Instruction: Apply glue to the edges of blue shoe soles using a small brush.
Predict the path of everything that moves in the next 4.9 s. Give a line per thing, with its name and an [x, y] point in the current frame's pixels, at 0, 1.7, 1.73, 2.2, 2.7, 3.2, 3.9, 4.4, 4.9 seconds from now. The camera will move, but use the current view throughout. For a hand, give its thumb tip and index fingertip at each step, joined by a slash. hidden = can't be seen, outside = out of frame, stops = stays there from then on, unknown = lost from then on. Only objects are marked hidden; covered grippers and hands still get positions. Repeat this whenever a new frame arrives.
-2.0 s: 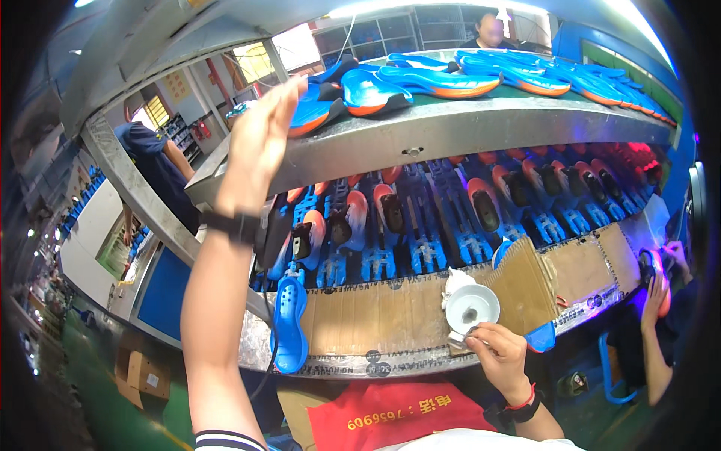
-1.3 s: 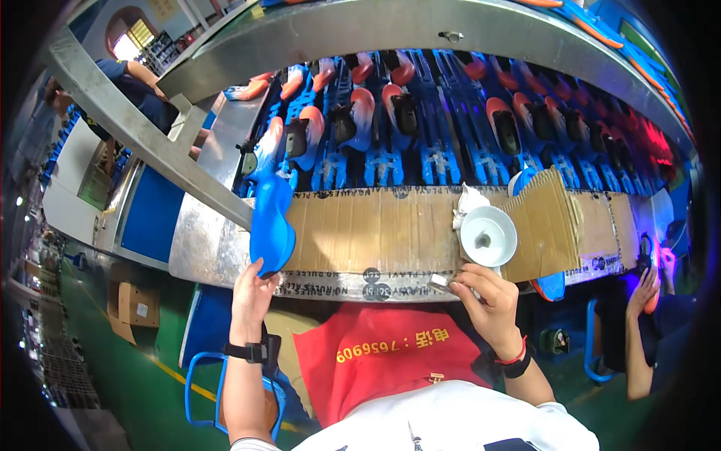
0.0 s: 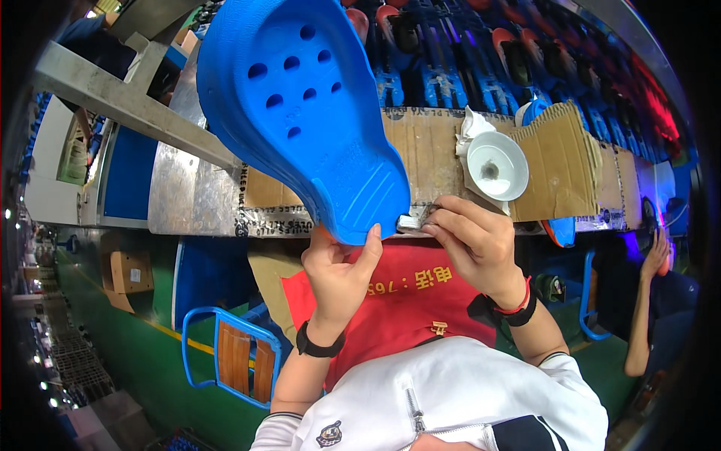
small glue brush: [413, 222] [638, 198] [640, 198] hidden hidden hidden hidden hidden hidden
left hand: [377, 229]/[355, 213] [319, 151]/[328, 143] [325, 172]/[332, 163] [319, 243]/[321, 238] [317, 249]/[315, 259] [290, 239]/[297, 243] [302, 230]/[306, 226] [305, 232]/[308, 225] [311, 231]/[313, 226]
right hand: [430, 229]/[436, 219] [645, 212]/[649, 206] [651, 211]/[655, 205] [571, 193]/[571, 186] [560, 247]/[562, 254] [477, 290]/[481, 289] [434, 225]/[436, 221] [446, 221]/[445, 216] [465, 222]/[461, 217]

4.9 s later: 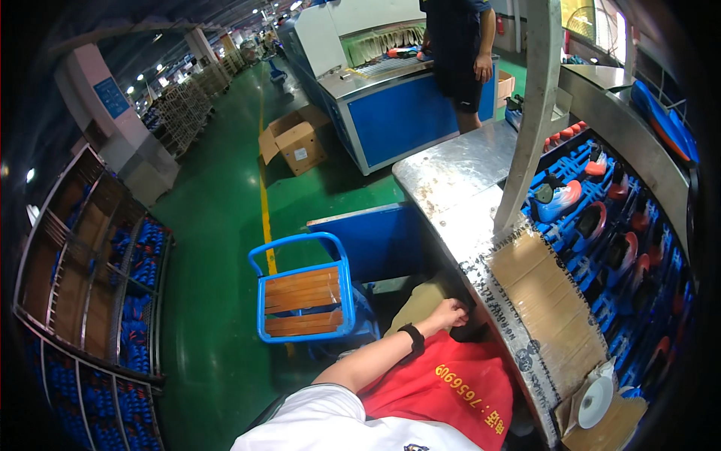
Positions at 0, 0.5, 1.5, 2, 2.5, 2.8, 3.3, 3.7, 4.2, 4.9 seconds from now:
clear water bottle with purple label: hidden hidden [498, 388] [494, 410] [471, 408] [467, 404] [504, 366] [549, 370] [549, 359] [559, 356]
purple bottle cap: hidden hidden [547, 391] [537, 424] [519, 431] [513, 431] [556, 409] hidden hidden hidden
left hand: [464, 312]/[466, 310] [510, 407]/[517, 400] [478, 401]/[502, 366] [471, 423]/[505, 392] [430, 421]/[488, 414] [421, 409]/[480, 405] [493, 387]/[535, 346] [562, 345]/[606, 304] [567, 315]/[614, 271] [586, 295]/[636, 248]
right hand: [519, 418]/[520, 413] [533, 431]/[533, 423] [527, 397]/[548, 375] [529, 407]/[540, 410] [507, 435]/[516, 422] [516, 442]/[505, 429] [542, 420]/[553, 405] [530, 411]/[539, 402] [529, 406]/[532, 392] [519, 404]/[521, 393]

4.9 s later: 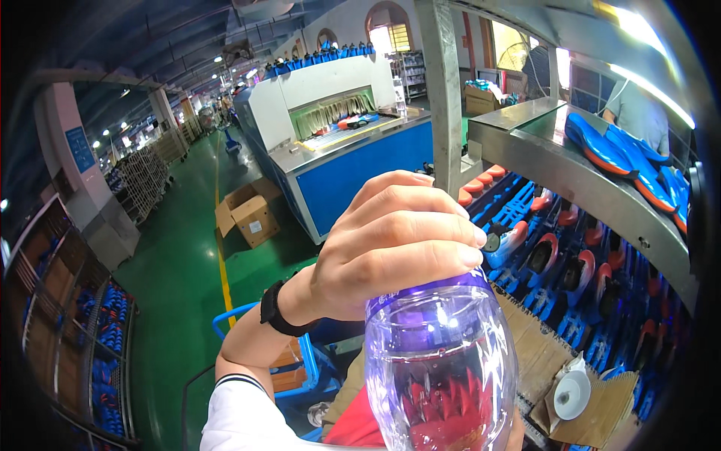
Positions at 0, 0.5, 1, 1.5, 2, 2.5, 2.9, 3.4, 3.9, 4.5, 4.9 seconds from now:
clear water bottle with purple label: [437, 344] [436, 341] [434, 340] [431, 338] [429, 337] [424, 328] [420, 331] [418, 329] [407, 316] [404, 319] [407, 343]
left hand: [460, 301]/[474, 257] [466, 295]/[487, 248] unknown
right hand: [487, 420]/[483, 409] [484, 421]/[480, 410] [477, 422]/[479, 409] [479, 421]/[476, 408] [480, 420]/[475, 405] [468, 424]/[469, 411] [472, 424]/[467, 410] [464, 424]/[466, 410] [465, 421]/[464, 409] [466, 418]/[467, 403] [480, 410]/[490, 394]

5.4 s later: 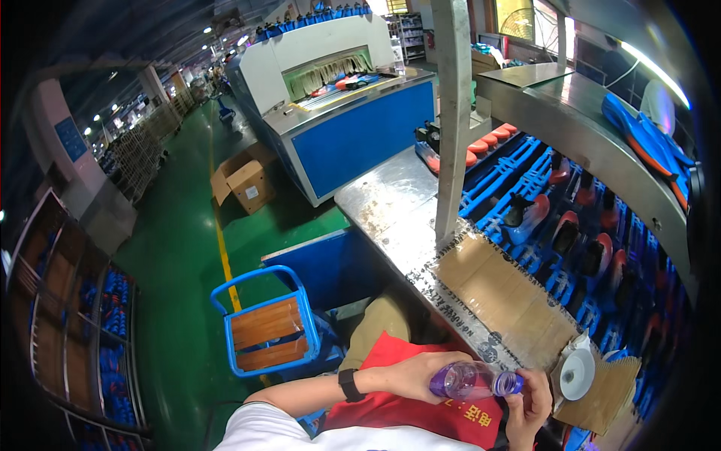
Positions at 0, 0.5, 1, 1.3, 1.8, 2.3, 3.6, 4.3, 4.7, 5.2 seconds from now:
clear water bottle with purple label: [462, 381] [457, 389] [437, 400] [441, 395] [437, 395] [462, 385] [477, 406] outside outside outside
purple bottle cap: [515, 384] [504, 397] [493, 408] [496, 398] [493, 402] [515, 389] [516, 419] outside outside hidden
left hand: [442, 398]/[475, 359] [431, 404]/[464, 375] [408, 419]/[446, 401] [416, 414]/[450, 393] [409, 413]/[446, 397] [436, 401]/[462, 375] [447, 414]/[481, 390] [478, 443]/[526, 427] [457, 406]/[488, 390] [466, 409]/[494, 395]
right hand: [509, 393]/[520, 373] [508, 404]/[510, 390] [500, 415]/[489, 407] [500, 406]/[500, 389] [504, 411]/[492, 402] [513, 387]/[513, 387] [508, 412]/[523, 410] outside outside outside

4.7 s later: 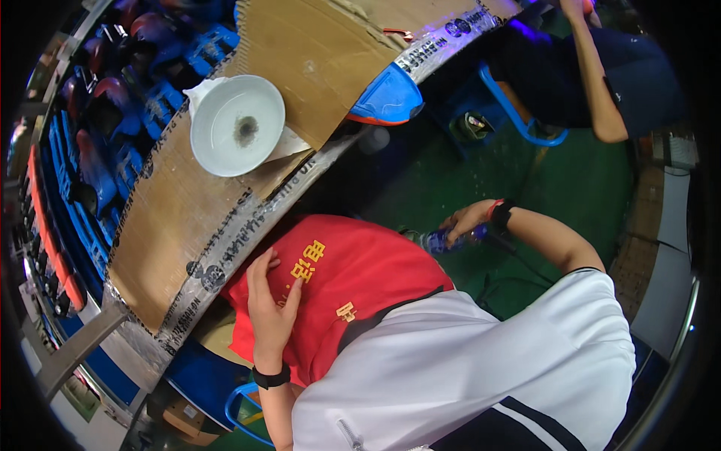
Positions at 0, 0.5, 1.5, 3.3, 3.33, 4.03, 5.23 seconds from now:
clear water bottle with purple label: [442, 239] [417, 237] hidden hidden hidden hidden hidden
red-handled snips: [397, 34] [397, 34] [397, 34] [397, 34] [397, 34] [381, 30] [191, 53]
left hand: [296, 283]/[270, 248] [301, 268]/[279, 235] [297, 271]/[282, 250] [274, 255]/[272, 245] [274, 255]/[272, 245] [265, 258]/[265, 249] [283, 256]/[282, 244]
right hand: [448, 246]/[441, 228] [412, 248]/[420, 246] [377, 202]/[390, 201] [361, 194]/[378, 188] [372, 169]/[386, 168] [377, 39]/[381, 32] [215, 46]/[203, 33]

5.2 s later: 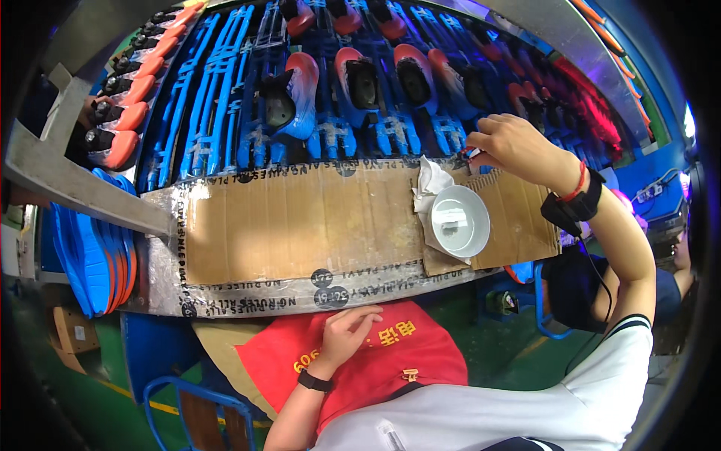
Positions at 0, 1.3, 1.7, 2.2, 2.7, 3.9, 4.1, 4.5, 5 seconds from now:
red-handled snips: [470, 152] [497, 140] [496, 165] [467, 209] [461, 231] [457, 229] [455, 226] [455, 209] [450, 224]
white cloth: [433, 178] [465, 154] [466, 179] [458, 229] [449, 217] stops
left hand: [371, 317]/[378, 308] [374, 316]/[379, 307] [375, 316]/[380, 308] [372, 315]/[378, 307] [364, 314]/[369, 308] [360, 311]/[366, 305] stops
right hand: [479, 163]/[479, 146] [515, 147]/[515, 132] [515, 170]/[518, 156] [478, 215]/[484, 199] [460, 238]/[479, 240] [460, 240]/[472, 238] [459, 234]/[471, 234] [454, 215]/[468, 226] [453, 234]/[467, 236]

